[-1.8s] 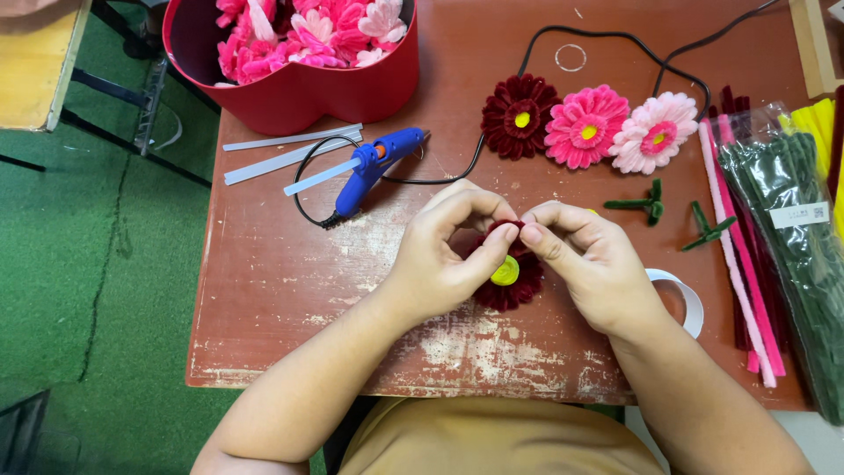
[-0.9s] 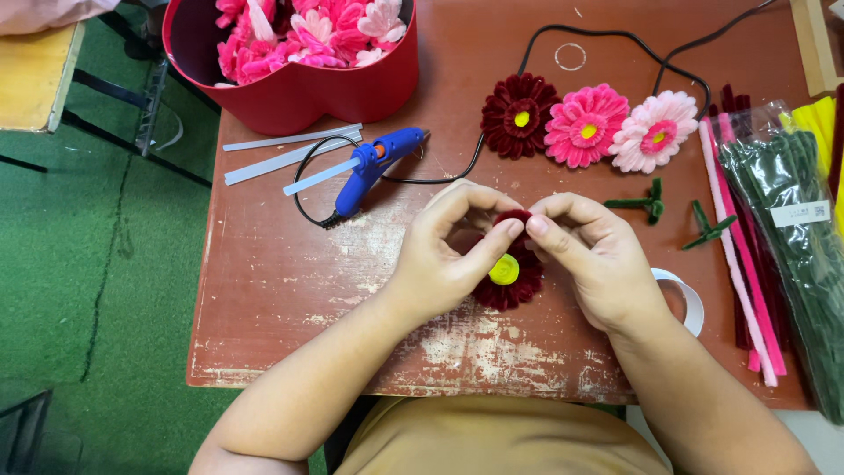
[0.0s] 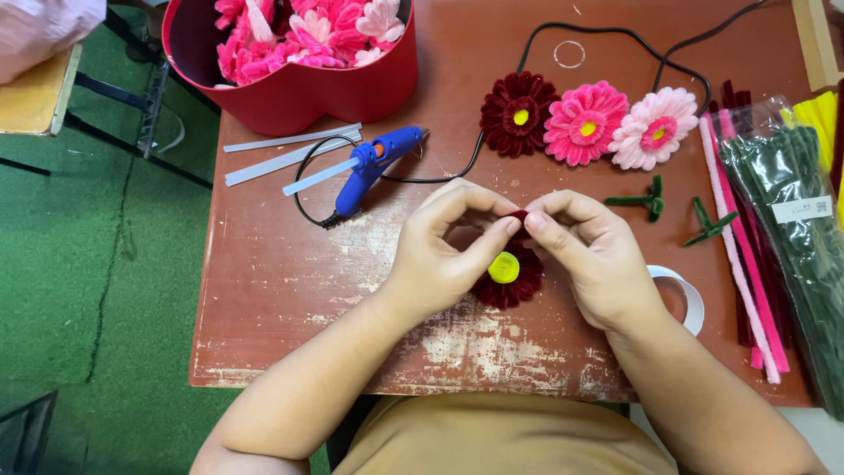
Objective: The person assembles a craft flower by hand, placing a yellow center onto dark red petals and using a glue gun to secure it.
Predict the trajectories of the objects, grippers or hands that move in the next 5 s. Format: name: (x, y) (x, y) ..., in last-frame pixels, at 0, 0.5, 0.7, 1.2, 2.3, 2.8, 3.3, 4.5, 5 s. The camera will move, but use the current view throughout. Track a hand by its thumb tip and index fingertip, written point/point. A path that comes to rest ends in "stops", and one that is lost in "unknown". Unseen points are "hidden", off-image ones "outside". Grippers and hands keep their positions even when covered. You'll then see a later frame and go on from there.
left hand: (517, 227)/(511, 213) (515, 223)/(513, 212) (504, 214)/(505, 184) (524, 235)/(507, 186) (512, 217)/(512, 201) (519, 229)/(515, 221) (519, 231)/(517, 225) (510, 224)/(513, 214) (512, 227)/(516, 215)
right hand: (537, 225)/(530, 219) (538, 224)/(535, 224) (555, 212)/(552, 216) (543, 224)/(539, 215) (547, 221)/(546, 219) (542, 224)/(539, 225) (543, 225)/(540, 226) (550, 217)/(547, 215) (547, 222)/(544, 218)

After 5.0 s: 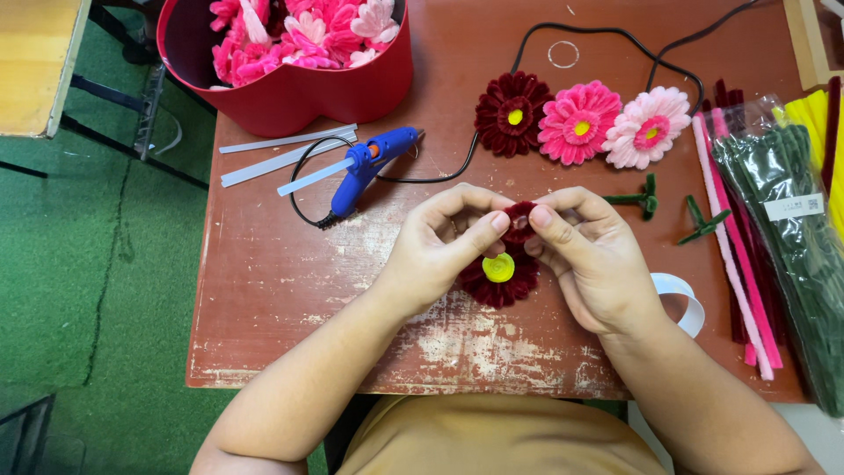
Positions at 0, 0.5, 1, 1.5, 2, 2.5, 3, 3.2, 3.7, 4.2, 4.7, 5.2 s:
small dark red pipe-cleaner ring: (520, 222) (520, 224) (517, 227) (496, 261) (493, 259) (499, 270) (497, 271) (501, 266) (520, 244) (513, 237) (516, 244) (516, 243)
left hand: (506, 226)/(510, 215) (504, 229)/(508, 223) (500, 228)/(502, 223) (493, 258)/(476, 265) (483, 252)/(474, 262) (484, 266)/(493, 263) (489, 276)/(487, 270) (499, 275)/(493, 260) (513, 253)/(513, 235) (504, 235)/(504, 227) (509, 241)/(513, 226) (510, 244)/(508, 233)
right hand: (541, 221)/(539, 217) (538, 221)/(537, 218) (531, 224)/(530, 220) (528, 260)/(524, 249) (509, 304)/(521, 272) (502, 298)/(505, 269) (509, 286)/(508, 272) (508, 287)/(514, 266) (531, 250)/(530, 238) (525, 243)/(524, 236) (527, 243)/(524, 248) (527, 249)/(524, 247)

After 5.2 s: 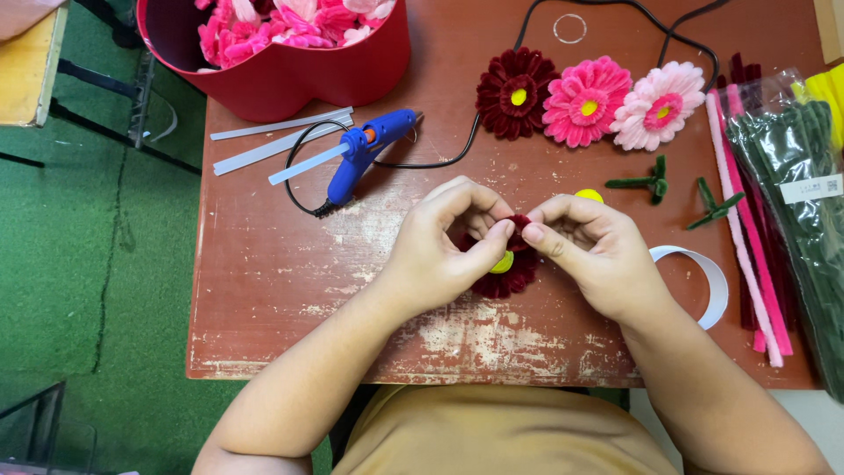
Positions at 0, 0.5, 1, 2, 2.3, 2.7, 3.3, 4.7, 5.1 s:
left hand: (512, 232)/(510, 221) (517, 228)/(515, 223) (509, 214)/(513, 206) (511, 222)/(512, 224) (507, 208)/(508, 201) (516, 228)/(518, 218) (506, 216)/(508, 214) (509, 223)/(508, 220) (504, 230)/(504, 208)
right hand: (530, 236)/(527, 234) (528, 240)/(527, 238) (532, 233)/(527, 224) (524, 237)/(519, 233) (520, 239)/(519, 225) (528, 231)/(518, 232) (523, 238)/(516, 220) (530, 238)/(531, 228) (521, 245)/(524, 226)

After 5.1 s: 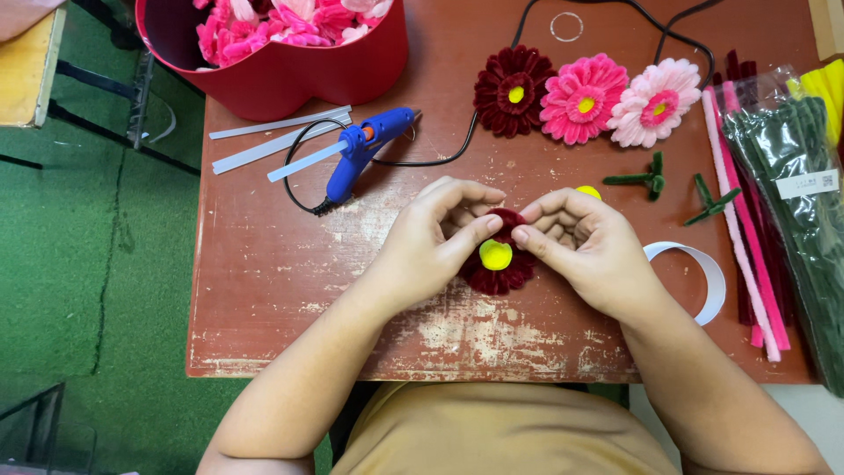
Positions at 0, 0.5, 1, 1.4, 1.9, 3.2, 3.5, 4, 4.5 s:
small dark red pipe-cleaner ring: (504, 226) (499, 251) (499, 257) (501, 258) (500, 255) (499, 261) (497, 260) (506, 262) (510, 251)
left hand: (501, 226)/(501, 204) (490, 248)/(490, 241) (492, 273)/(493, 252) (494, 268)/(497, 252) (497, 284)/(498, 246) (486, 274)/(486, 261) (483, 274)/(481, 266) (497, 291)/(490, 276) (503, 265)/(500, 255)
right hand: (518, 241)/(521, 222) (523, 277)/(516, 239) (515, 282)/(509, 249) (521, 275)/(516, 252) (521, 271)/(515, 252) (518, 290)/(516, 258) (514, 288)/(514, 257) (518, 289)/(515, 260) (522, 256)/(519, 253)

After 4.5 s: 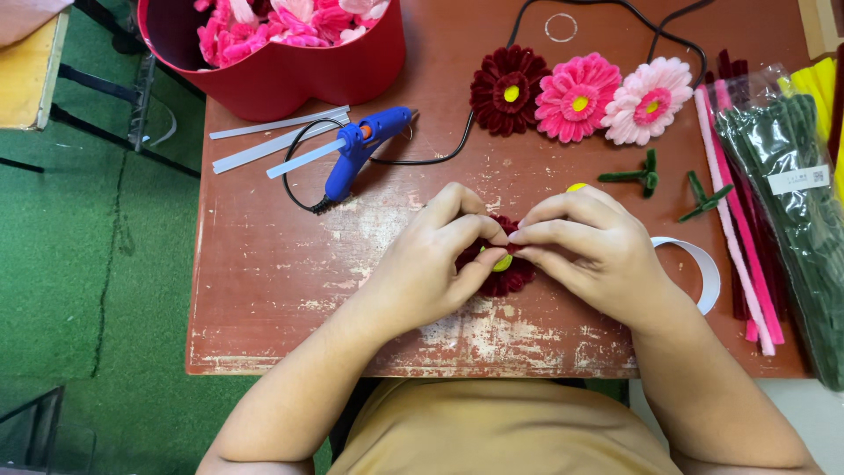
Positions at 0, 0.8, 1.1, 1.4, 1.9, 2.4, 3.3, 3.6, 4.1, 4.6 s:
left hand: (501, 260)/(498, 249) (504, 261)/(502, 251) (505, 262)/(505, 254) (505, 267)/(502, 260) (502, 271)/(502, 262) (504, 260)/(504, 256) (511, 250)/(516, 238) (511, 247)/(517, 234) (515, 249)/(516, 235) (509, 245)/(512, 238)
right hand: (519, 251)/(517, 248) (524, 247)/(524, 254) (522, 252)/(522, 259) (523, 253)/(525, 258) (525, 258)/(526, 265) (523, 256)/(522, 262) (524, 252)/(528, 242) (521, 251)/(527, 244) (522, 249)/(531, 240) (517, 255)/(528, 249)

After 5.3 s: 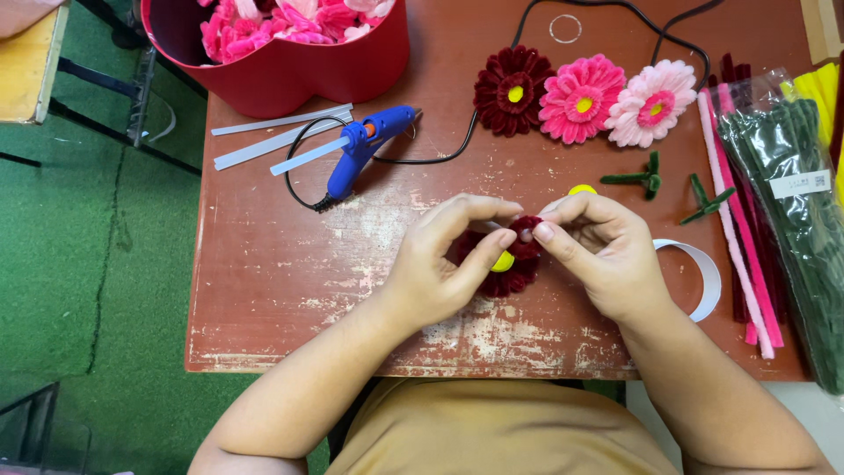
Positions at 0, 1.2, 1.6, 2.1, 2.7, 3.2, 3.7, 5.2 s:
small dark red pipe-cleaner ring: (525, 237) (505, 263) (500, 264) (502, 258) (501, 261) (501, 261) (502, 261) (505, 316)
blue hot glue gun: (367, 140) (367, 140) (367, 140) (367, 140) (367, 140) (367, 140) (367, 140) (464, 197)
left hand: (513, 241)/(519, 217) (496, 287)/(494, 276) (499, 295)/(503, 254) (500, 296)/(497, 247) (500, 284)/(500, 254) (496, 286)/(493, 256) (377, 217)/(332, 171) (479, 225)/(454, 218)
right hand: (545, 236)/(547, 232) (539, 230)/(542, 223) (528, 271)/(527, 248) (530, 261)/(524, 237) (523, 273)/(518, 254) (522, 275)/(518, 255) (506, 292)/(497, 252) (511, 341)/(503, 303)

